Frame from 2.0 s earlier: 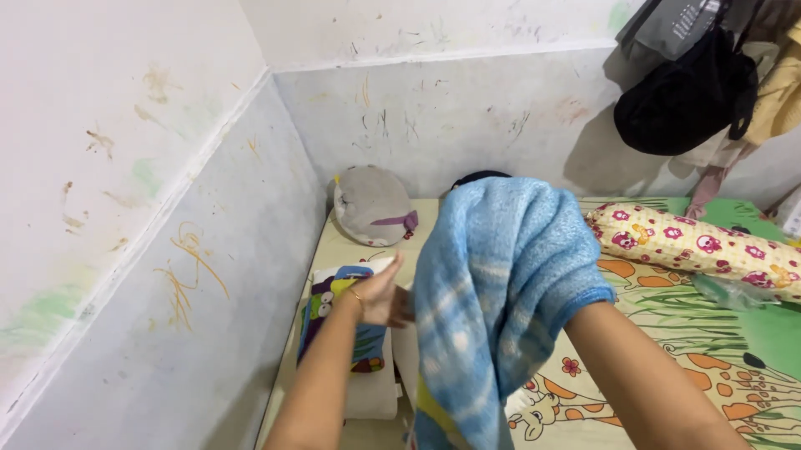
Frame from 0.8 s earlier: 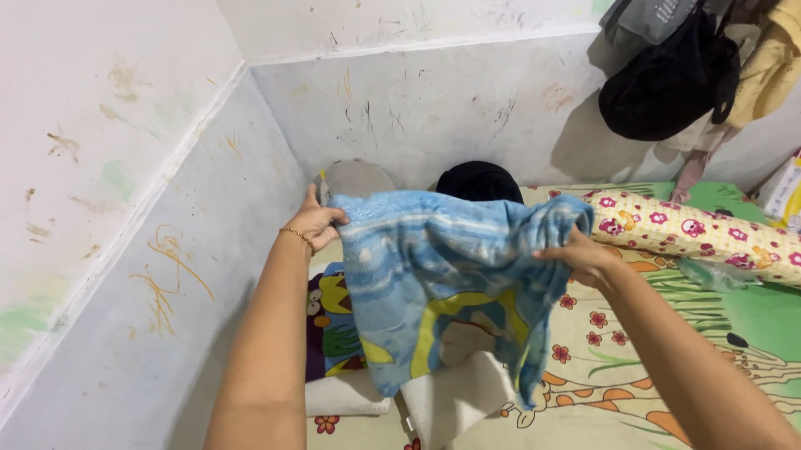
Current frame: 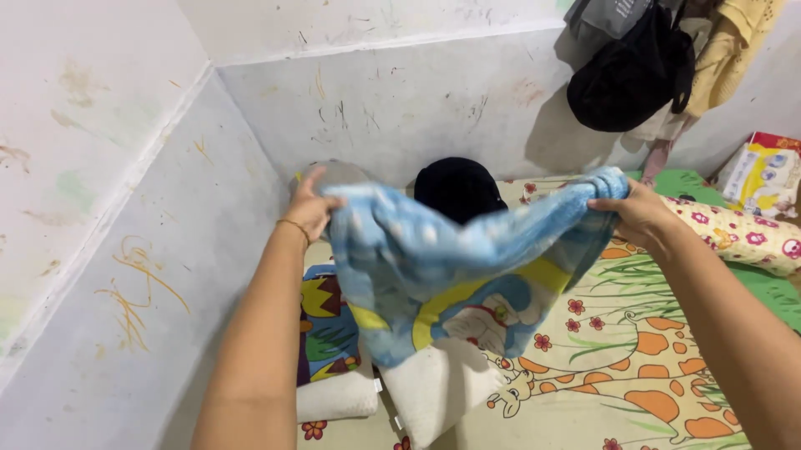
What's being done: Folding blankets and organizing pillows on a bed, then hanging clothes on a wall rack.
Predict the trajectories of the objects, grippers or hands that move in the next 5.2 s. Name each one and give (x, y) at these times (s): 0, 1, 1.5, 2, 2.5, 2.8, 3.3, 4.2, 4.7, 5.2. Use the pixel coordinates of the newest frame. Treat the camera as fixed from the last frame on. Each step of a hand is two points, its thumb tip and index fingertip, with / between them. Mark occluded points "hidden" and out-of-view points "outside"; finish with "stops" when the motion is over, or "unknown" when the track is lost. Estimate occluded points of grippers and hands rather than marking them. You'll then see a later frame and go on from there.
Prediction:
blue patterned blanket: (463, 269) (500, 235) (460, 264) (481, 223) (422, 229) (344, 209) (299, 266) (318, 313) stops
white pillow: (438, 387) (438, 387) (438, 387) (438, 387) (438, 387) (438, 387) (438, 387) (438, 387) (423, 328) (464, 330)
left hand: (333, 189)/(317, 165) (272, 171)/(262, 147) (445, 108)/(443, 96) (421, 250)/(413, 217) (325, 202)/(330, 180) (226, 175)/(221, 147) (219, 293)/(214, 298) (403, 360)/(400, 360) (395, 365)/(378, 365) (421, 347)/(403, 340)
right hand: (591, 200)/(589, 181) (765, 183)/outside (472, 111)/(451, 124) (492, 126)/(489, 123) (458, 140)/(461, 132) (378, 109)/(381, 94) (353, 272)/(344, 254) (442, 311)/(444, 310) (464, 332)/(475, 335) (510, 299)/(512, 303)

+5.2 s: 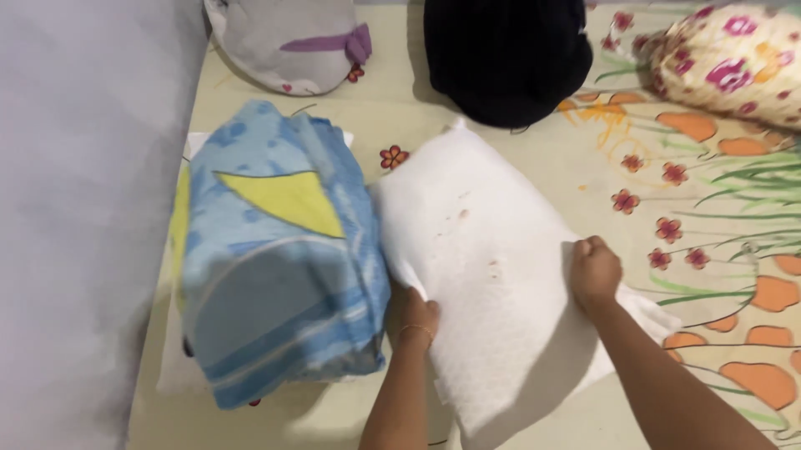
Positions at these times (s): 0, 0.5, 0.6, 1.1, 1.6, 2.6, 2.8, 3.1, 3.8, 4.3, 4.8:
blue patterned blanket: (282, 256) (282, 256) (282, 256) (277, 221) (193, 264) (191, 345) stops
white pillow: (501, 281) (448, 281) (421, 295) (405, 305) (387, 315) (370, 359) outside hidden hidden hidden hidden
purple multicolored folded cloth: (149, 341) (149, 341) (149, 341) (129, 308) outside hidden hidden hidden hidden hidden hidden
left hand: (429, 301)/(402, 286) (370, 261)/(357, 249) (349, 272)/(337, 260) (296, 326)/(237, 329) (107, 305)/(46, 308) (411, 341)/(384, 315) (367, 294)/(343, 269) (144, 246)/(98, 214) (134, 353)/(93, 301) (316, 244)/(275, 217) (414, 187)/(398, 170)
right hand: (586, 242)/(582, 246) (539, 256)/(534, 262) (497, 268)/(506, 265) (460, 305)/(464, 306) (479, 299)/(476, 298) (452, 251)/(443, 269) (408, 213)/(419, 226) (213, 156)/(230, 170) (262, 247)/(266, 255) (570, 203)/(532, 209) outside/(786, 208)

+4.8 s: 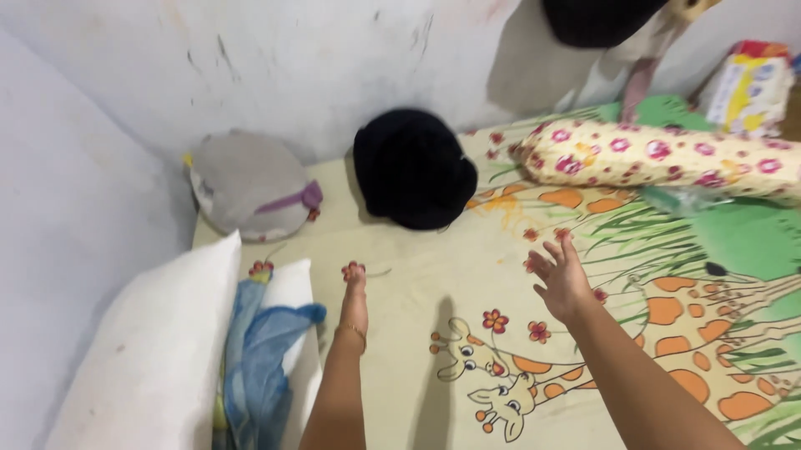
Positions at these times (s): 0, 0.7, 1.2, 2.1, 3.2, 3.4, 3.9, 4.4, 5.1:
left hand: (358, 269)/(353, 261) (458, 213)/(447, 223) outside/(774, 169) outside outside outside outside outside outside
right hand: (569, 236)/(543, 241) outside outside unknown

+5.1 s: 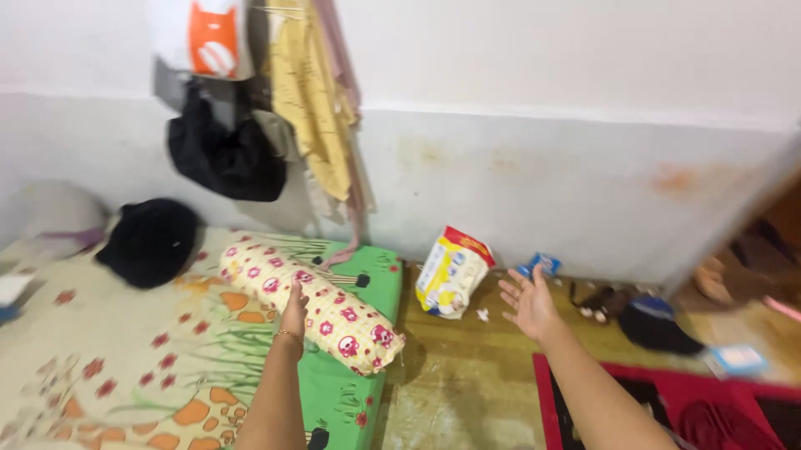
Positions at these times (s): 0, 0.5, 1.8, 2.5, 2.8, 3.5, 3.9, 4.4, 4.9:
yellow and pink bolster: (310, 306) (310, 306) (310, 306) (293, 274) (289, 269) (207, 251) (111, 317) (63, 420) outside
left hand: (294, 282)/(296, 286) (245, 307)/(246, 315) (259, 282)/(265, 298) (302, 314)/(298, 317) (284, 290)/(286, 293) (189, 258)/(192, 264) (41, 361)/(57, 384) outside outside
right hand: (540, 266)/(507, 272) (440, 197)/(415, 214) (301, 211)/(299, 230) (321, 266)/(328, 274) (319, 265)/(325, 273) (240, 249)/(228, 271) (107, 257)/(116, 266) outside/(4, 347) outside

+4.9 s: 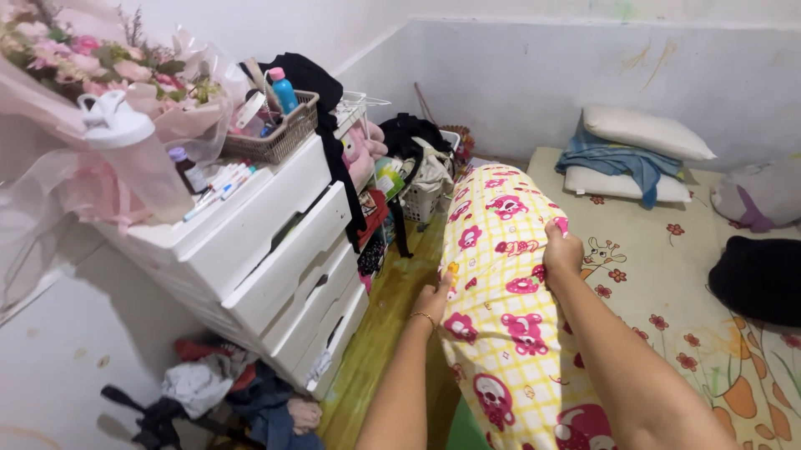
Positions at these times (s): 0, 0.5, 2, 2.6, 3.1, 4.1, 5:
yellow and pink bolster: (513, 312) (496, 262) (587, 199) (610, 179) (634, 199) (625, 269) (651, 275)
left hand: (451, 274)/(437, 290) (449, 208)/(455, 233) (558, 154)/(555, 154) (594, 139)/(598, 136) (632, 149)/(636, 144) (584, 223)/(600, 224) (609, 201)/(608, 207)
right hand: (549, 223)/(546, 236) (533, 189)/(531, 197) (609, 144)/(607, 157) (634, 131)/(631, 144) (654, 142)/(650, 153) (635, 253)/(640, 257) (640, 228)/(636, 243)

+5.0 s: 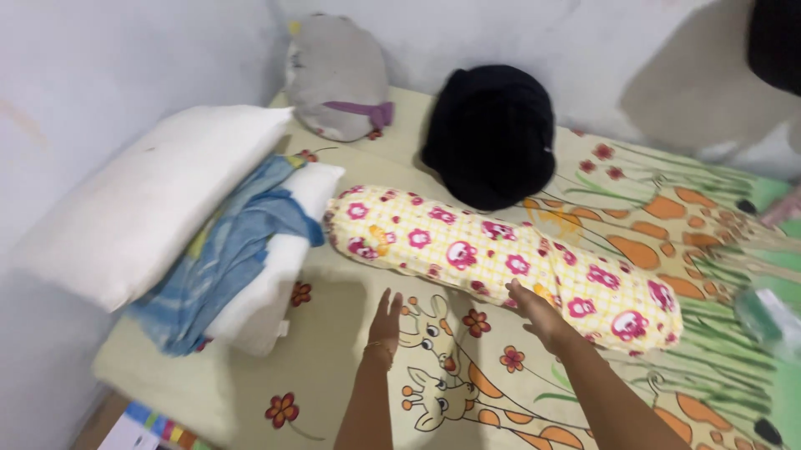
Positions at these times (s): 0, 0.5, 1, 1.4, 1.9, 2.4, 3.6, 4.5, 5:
flat magnetic board box: (148, 432) (148, 432) (148, 432) (148, 432) (148, 432) outside outside outside hidden
left hand: (399, 296)/(389, 289) (192, 426)/(200, 411) unknown
right hand: (514, 285)/(508, 288) (332, 302)/(323, 315) (175, 386)/(180, 406) (147, 420)/(161, 437) (175, 435)/(195, 440) outside outside/(110, 448) outside unknown

